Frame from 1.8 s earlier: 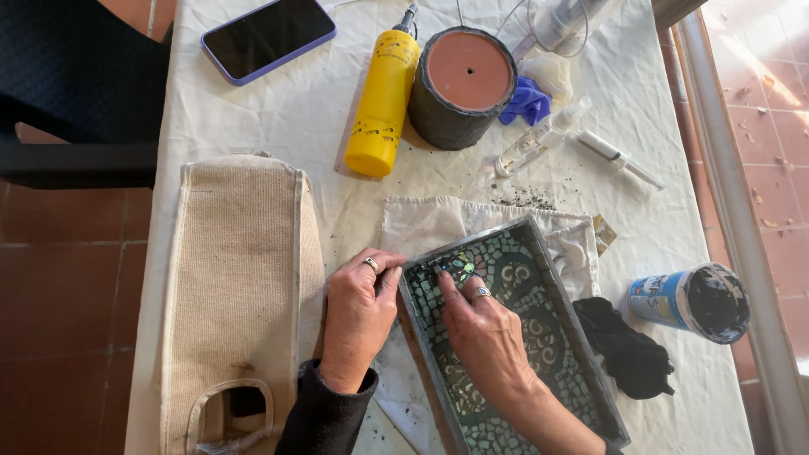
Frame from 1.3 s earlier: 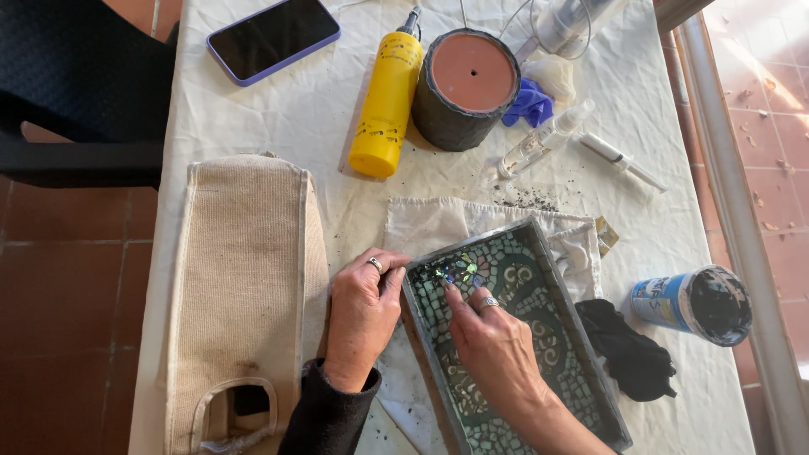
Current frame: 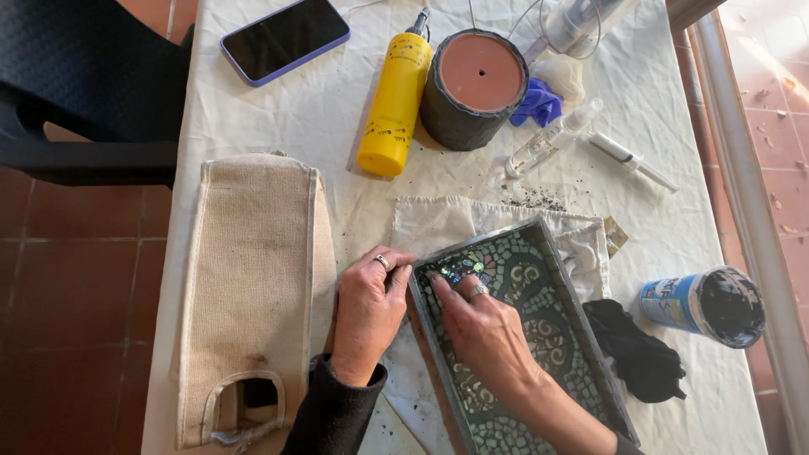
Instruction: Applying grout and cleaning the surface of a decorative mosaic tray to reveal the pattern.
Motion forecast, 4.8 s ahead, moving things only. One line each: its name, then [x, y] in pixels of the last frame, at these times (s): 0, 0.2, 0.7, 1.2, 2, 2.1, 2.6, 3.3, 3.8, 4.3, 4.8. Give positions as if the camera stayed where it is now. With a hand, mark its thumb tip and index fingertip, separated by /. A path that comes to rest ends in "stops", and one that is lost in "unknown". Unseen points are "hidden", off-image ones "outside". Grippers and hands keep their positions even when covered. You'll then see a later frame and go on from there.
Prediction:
right hand: [450, 311]/[436, 280] [445, 313]/[430, 285] [442, 323]/[428, 291] [441, 322]/[426, 288] [458, 303]/[448, 270] [453, 302]/[440, 273] [441, 312]/[428, 279] [454, 322]/[443, 288] [449, 310]/[431, 281] [451, 322]/[438, 296] [457, 327]/[442, 299]

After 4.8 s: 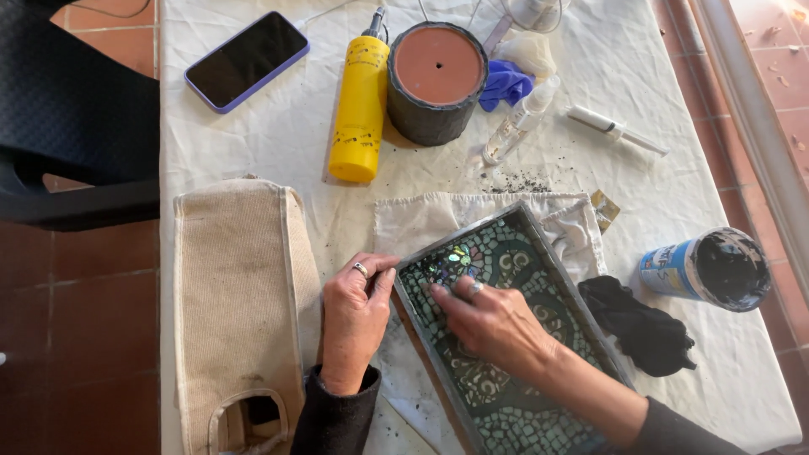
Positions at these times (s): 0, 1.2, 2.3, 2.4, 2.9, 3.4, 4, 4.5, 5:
small grey scrubbing wad: hidden hidden hidden hidden hidden hidden [434, 275] [464, 260] [468, 260]
right hand: [453, 321]/[433, 295] [440, 301]/[421, 280] [441, 283]/[429, 274] [445, 280]/[431, 270] [449, 277]/[430, 265] [450, 285]/[427, 269] [461, 302]/[437, 273] [479, 295]/[456, 271] [489, 293]/[467, 273]

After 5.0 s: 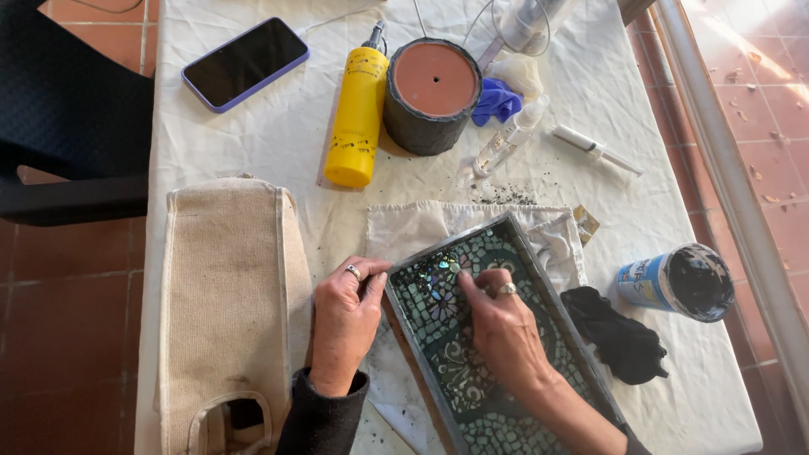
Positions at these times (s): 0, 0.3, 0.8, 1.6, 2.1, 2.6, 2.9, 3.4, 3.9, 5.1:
small grey scrubbing wad: [455, 268] [446, 296] [459, 283] [461, 284] [457, 284] [456, 283] [458, 280] [456, 280] stops

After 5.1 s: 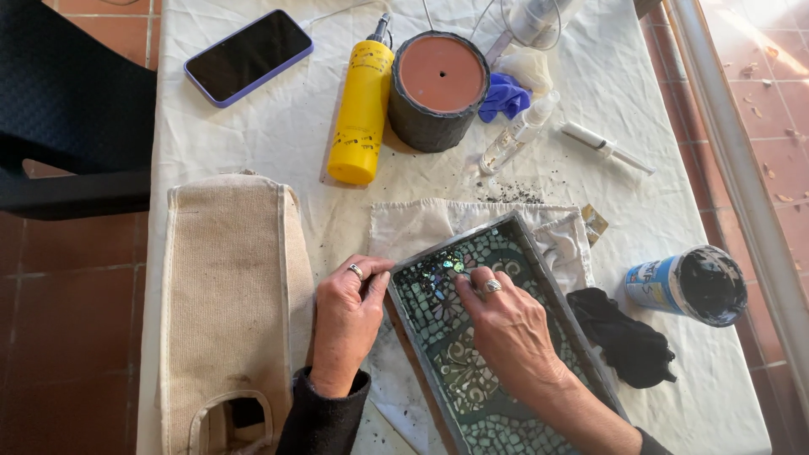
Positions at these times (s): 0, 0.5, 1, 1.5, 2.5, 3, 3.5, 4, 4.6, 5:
small grey scrubbing wad: [459, 274] [461, 275] [463, 277] [461, 281] [454, 295] [447, 298] [446, 294] [444, 289] [440, 290] [436, 290]
right hand: [483, 307]/[460, 275] [487, 303]/[468, 279] [488, 306]/[463, 276] [486, 307]/[466, 284] [477, 323]/[451, 293] [474, 341]/[452, 302] [470, 335]/[449, 295] [471, 324]/[451, 287] [467, 329]/[445, 289] [466, 324]/[439, 291]

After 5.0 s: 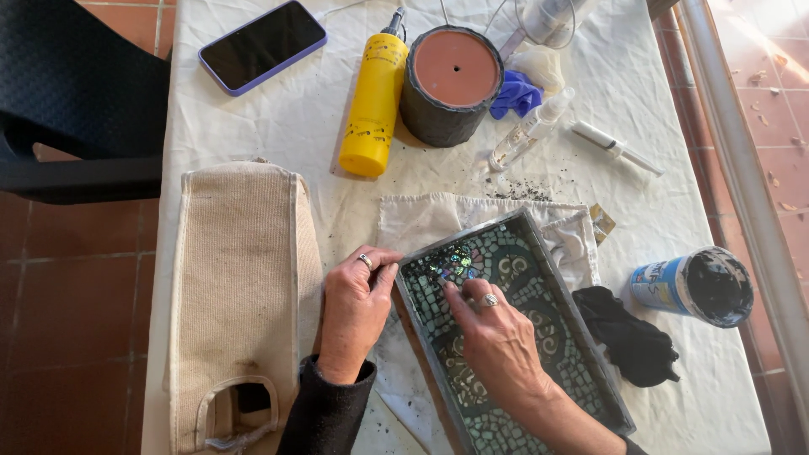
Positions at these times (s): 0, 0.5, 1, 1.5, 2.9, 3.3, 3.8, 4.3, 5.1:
small grey scrubbing wad: [445, 283] [439, 280] [438, 275] [438, 273] [449, 286] [455, 281] [440, 275] [444, 274] [450, 266]

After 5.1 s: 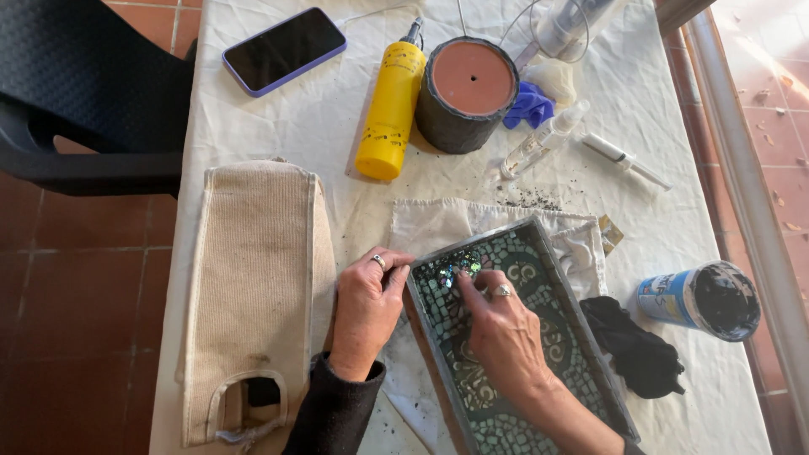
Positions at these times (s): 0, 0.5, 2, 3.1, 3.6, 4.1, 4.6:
small grey scrubbing wad: [456, 270] [459, 273] [446, 276] [444, 278] [437, 294] [436, 278] [451, 266]
right hand: [483, 316]/[458, 275] [482, 310]/[459, 271] [464, 307]/[448, 274] [466, 316]/[445, 280] [458, 319]/[438, 282] [459, 309]/[442, 273] [465, 300]/[444, 272]

